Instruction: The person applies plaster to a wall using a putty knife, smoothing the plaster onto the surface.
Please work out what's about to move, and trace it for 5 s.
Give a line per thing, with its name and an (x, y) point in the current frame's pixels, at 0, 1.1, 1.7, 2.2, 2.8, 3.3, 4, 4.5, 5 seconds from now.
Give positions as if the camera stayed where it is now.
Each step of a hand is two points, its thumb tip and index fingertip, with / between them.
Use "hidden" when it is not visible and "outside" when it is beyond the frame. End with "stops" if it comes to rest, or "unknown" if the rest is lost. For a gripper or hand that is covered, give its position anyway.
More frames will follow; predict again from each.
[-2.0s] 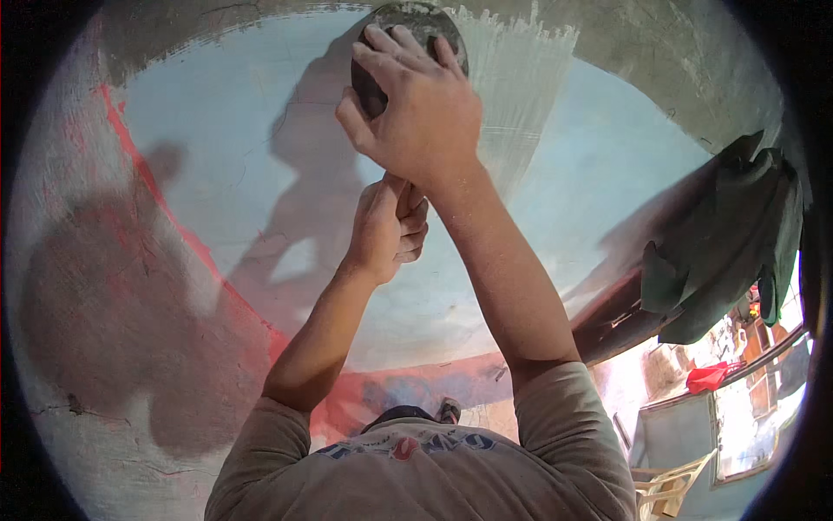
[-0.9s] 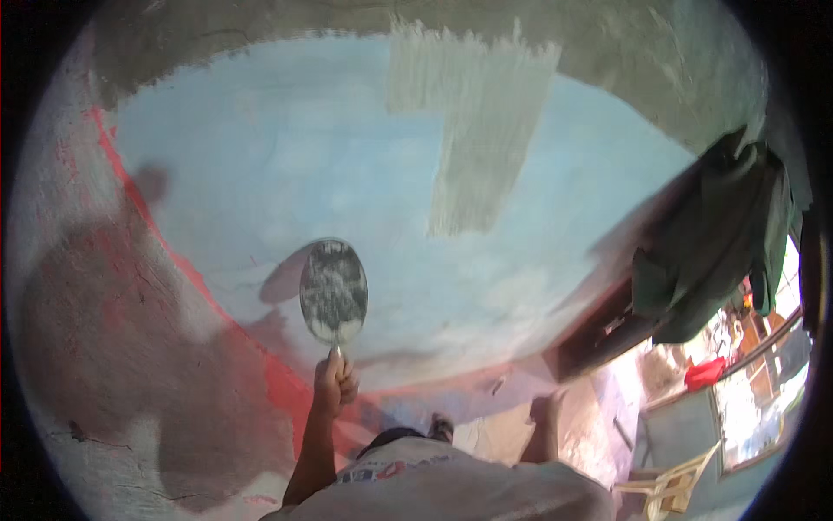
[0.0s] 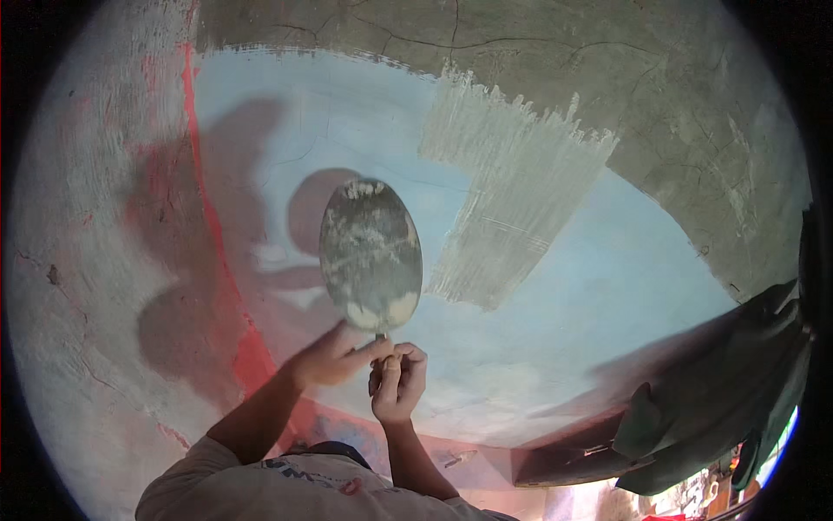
oval metal plastering trowel: (372, 264) (413, 226) (409, 229) (416, 228) (419, 230) (423, 219) (434, 199) (426, 215) (427, 201)
left hand: (382, 345)/(396, 332) (417, 276)/(460, 240) (408, 277)/(461, 248) (415, 272)/(465, 245) (414, 278)/(469, 248) (418, 263)/(471, 238) (430, 245)/(484, 220) (428, 255)/(480, 230) (427, 242)/(483, 217)
right hand: (391, 357)/(390, 341) (384, 305)/(374, 296) (382, 310)/(372, 301) (390, 307)/(379, 299) (390, 307)/(380, 301) (394, 294)/(381, 292) (401, 281)/(389, 278) (401, 288)/(388, 283) (404, 275)/(393, 267)

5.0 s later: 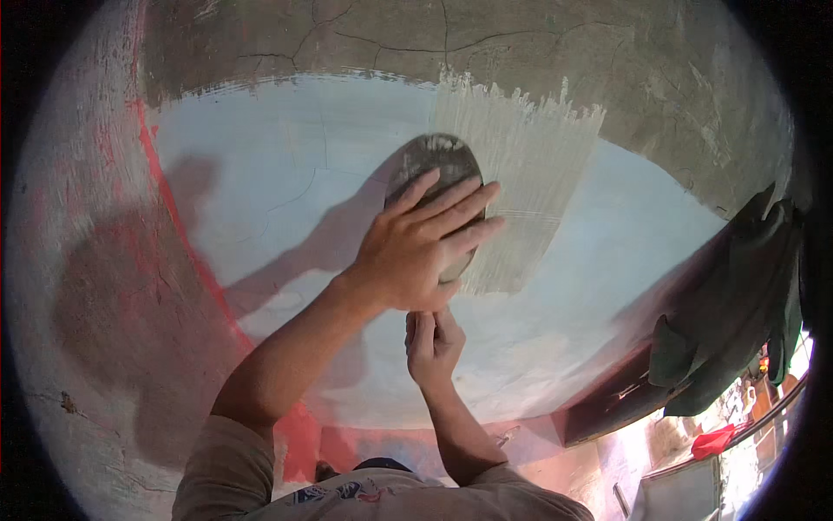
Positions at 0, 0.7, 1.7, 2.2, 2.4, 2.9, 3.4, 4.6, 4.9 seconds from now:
oval metal plastering trowel: (435, 215) (436, 182) (419, 249) (419, 239) (418, 242) (420, 227) (424, 234) (429, 195) (427, 201)
left hand: (448, 259)/(502, 220) (447, 232)/(502, 193) (433, 292)/(475, 260) (434, 281)/(476, 250) (434, 284)/(476, 250) (433, 277)/(478, 241) (436, 281)/(483, 242) (440, 251)/(493, 212) (438, 260)/(491, 217)
right hand: (430, 296)/(414, 289) (426, 275)/(408, 276) (413, 322)/(400, 331) (411, 319)/(399, 328) (404, 325)/(396, 318) (409, 314)/(395, 321) (414, 316)/(398, 321) (419, 292)/(404, 297) (417, 295)/(403, 299)

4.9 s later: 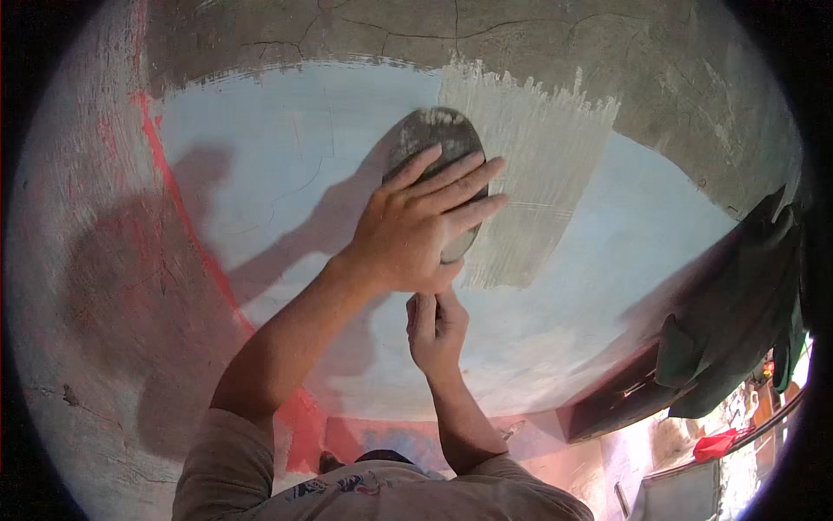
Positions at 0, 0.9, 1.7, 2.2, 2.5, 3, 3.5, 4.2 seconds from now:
oval metal plastering trowel: (436, 191) (440, 158) (438, 148) (420, 235) (422, 228) (420, 231) (422, 225) (424, 214)
left hand: (446, 251)/(501, 209) (454, 221)/(512, 177) (449, 209)/(512, 165) (437, 281)/(478, 248) (438, 275)/(480, 243) (433, 279)/(478, 245) (437, 272)/(480, 238) (437, 260)/(486, 224)
right hand: (424, 287)/(410, 290) (430, 263)/(414, 262) (421, 253)/(410, 244) (416, 312)/(401, 312) (416, 308)/(401, 313) (411, 311)/(395, 310) (414, 307)/(398, 314) (420, 295)/(402, 301)

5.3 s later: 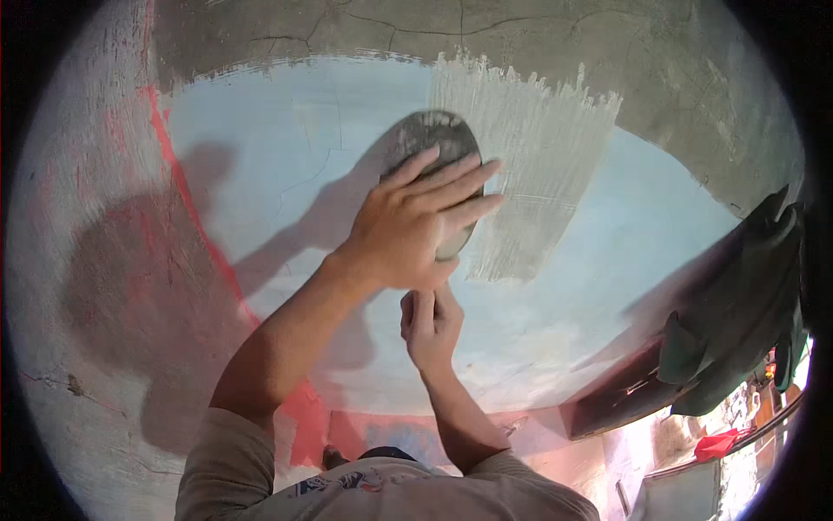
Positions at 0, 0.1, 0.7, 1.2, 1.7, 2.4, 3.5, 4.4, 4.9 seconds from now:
oval metal plastering trowel: (431, 191) (439, 147) (428, 171) (515, 291) (583, 322) (583, 333) (500, 251) (492, 240) (489, 238)
left hand: (443, 244)/(498, 201) (448, 206)/(508, 162) (441, 219)/(501, 182) (462, 194)/(483, 139) (491, 211)/(537, 191) (470, 233)/(512, 221) unknown
right hand: (425, 279)/(407, 278) (424, 252)/(416, 230) (422, 260)/(410, 245) (486, 345)/(476, 338) (542, 370)/(530, 370) (550, 384)/(539, 381) (492, 308)/(479, 310) (480, 304)/(466, 308) (478, 300)/(467, 302)

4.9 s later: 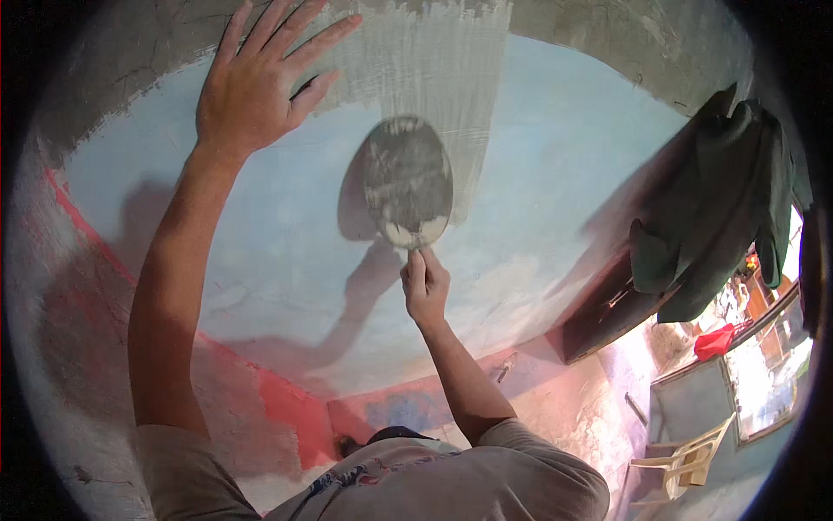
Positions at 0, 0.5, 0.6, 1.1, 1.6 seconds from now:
oval metal plastering trowel: (409, 189) (534, 415) (553, 448) outside (596, 452)
left hand: (326, 80)/(348, 20) (358, 130)/(402, 98) (343, 19)/outside (407, 80)/(440, 33) (448, 154)/(475, 121)
right hand: (414, 257)/(404, 262) (523, 445)/(519, 441) (537, 477)/(532, 475) outside (579, 467)/(573, 465)

